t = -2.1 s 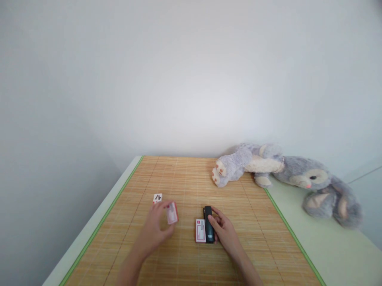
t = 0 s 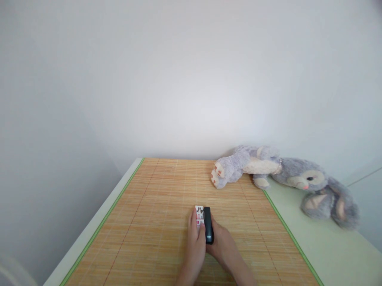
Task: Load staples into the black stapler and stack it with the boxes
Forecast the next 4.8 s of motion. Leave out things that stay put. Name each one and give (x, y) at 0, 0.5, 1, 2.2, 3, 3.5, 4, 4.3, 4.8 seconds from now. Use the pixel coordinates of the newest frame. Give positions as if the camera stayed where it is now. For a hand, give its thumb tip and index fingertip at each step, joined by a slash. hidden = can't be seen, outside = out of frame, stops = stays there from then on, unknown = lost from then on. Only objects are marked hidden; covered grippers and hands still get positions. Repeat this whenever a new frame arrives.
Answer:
black stapler: (208, 225) (255, 222) (259, 222) stops
red-bordered white staple box: (199, 225) (247, 225) (254, 228) stops
small white box with black picture: (200, 212) (241, 211) (245, 210) (244, 209) stops
left hand: (201, 222)/(195, 209) (246, 225)/(236, 208) (243, 223)/(238, 206) (246, 224)/(246, 210) (232, 230)/(235, 213) (197, 228)/(193, 209) stops
right hand: (206, 242)/(205, 213) (254, 241)/(247, 220) (259, 242)/(254, 220) (257, 242)/(252, 218) (266, 245)/(262, 212) (207, 237)/(211, 216) (205, 229)/(210, 211) stops

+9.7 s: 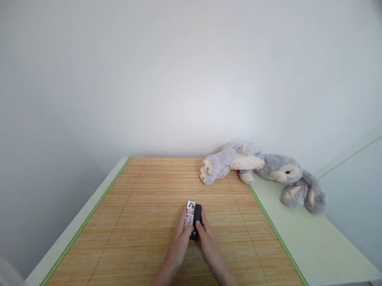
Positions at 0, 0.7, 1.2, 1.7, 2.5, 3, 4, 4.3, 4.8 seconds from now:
black stapler: (197, 220) (209, 218) (210, 218) (209, 218) (188, 219) (201, 219) stops
red-bordered white staple box: (189, 219) (172, 210) (165, 227) (160, 215) stops
red and grey staple box: (231, 220) (231, 220) (231, 220) (186, 222) (191, 244) (190, 244) (191, 238) (187, 239) (182, 238)
left hand: (192, 222)/(187, 208) (176, 210)/(172, 200) (166, 225)/(164, 218) (189, 222)/(191, 209) (187, 246)/(187, 225) (184, 248)/(185, 225) (176, 250)/(179, 237) (179, 250)/(177, 222) (178, 249)/(178, 224)
right hand: (198, 221)/(200, 208) (208, 220)/(213, 207) (208, 220)/(213, 207) (206, 219)/(214, 207) (189, 224)/(185, 216) (220, 222)/(219, 214) (204, 247)/(197, 232) (192, 231)/(189, 222) (181, 220)/(180, 223)

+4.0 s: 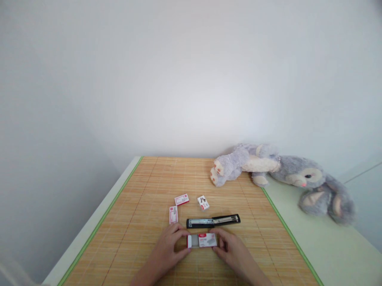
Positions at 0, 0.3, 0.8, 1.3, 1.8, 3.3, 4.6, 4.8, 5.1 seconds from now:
black stapler: (213, 222) (213, 222) (213, 222) (213, 222) (213, 222) (206, 221) (222, 222) (220, 214) (215, 210)
red and grey staple box: (203, 240) (199, 240) (194, 239) (190, 240) (192, 240) (201, 241) (177, 216) (179, 215) (183, 217)
silver strip of staples: (195, 222) (195, 222) (194, 222) (192, 238) (193, 238) hidden hidden hidden hidden
left hand: (188, 251)/(191, 238) (191, 251)/(189, 222) (190, 249)/(190, 224) (189, 247)/(189, 238) (189, 249)/(189, 238) (204, 249)/(201, 227) (180, 217)/(175, 198) (181, 217)/(181, 198) (185, 219)/(187, 203)
right hand: (216, 250)/(209, 234) (204, 232)/(201, 223) (193, 221)/(192, 224) (197, 241)/(193, 242) (197, 238)/(193, 239) (219, 223)/(221, 221) (221, 222)/(221, 219) (218, 215)/(217, 202) (211, 210)/(210, 198)

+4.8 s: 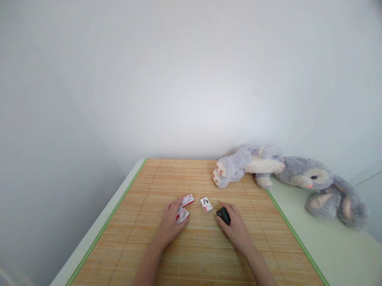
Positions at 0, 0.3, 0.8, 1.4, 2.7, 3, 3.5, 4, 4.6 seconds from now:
black stapler: (224, 216) (218, 211) (203, 218) (201, 216) (172, 218) (165, 218) stops
red-bordered white staple box: (187, 200) (189, 202) (186, 205) (185, 212) (159, 208) (155, 204) stops
red-bordered white staple box: (179, 211) hidden hidden hidden hidden hidden hidden hidden (146, 221)
small white box with black picture: (206, 204) (206, 204) (194, 211) (191, 220) (165, 209) (160, 206) (157, 204) stops
red and grey staple box: (183, 216) (186, 219) (187, 224) (182, 234) (163, 223) (157, 219) (155, 219) stops
left hand: (185, 218)/(184, 199) (188, 220)/(190, 204) (189, 225)/(187, 210) (184, 237)/(185, 219) (161, 219)/(161, 211) (156, 215)/(156, 208) (155, 213)/(156, 203) (155, 212)/(154, 201) (202, 235)/(198, 213)
right hand: (221, 217)/(220, 204) (215, 212)/(213, 199) (198, 223)/(197, 213) (197, 222)/(189, 207) (175, 240)/(173, 219) (166, 239)/(167, 218) (163, 237)/(166, 216) (161, 235)/(166, 215) (218, 239)/(224, 218)

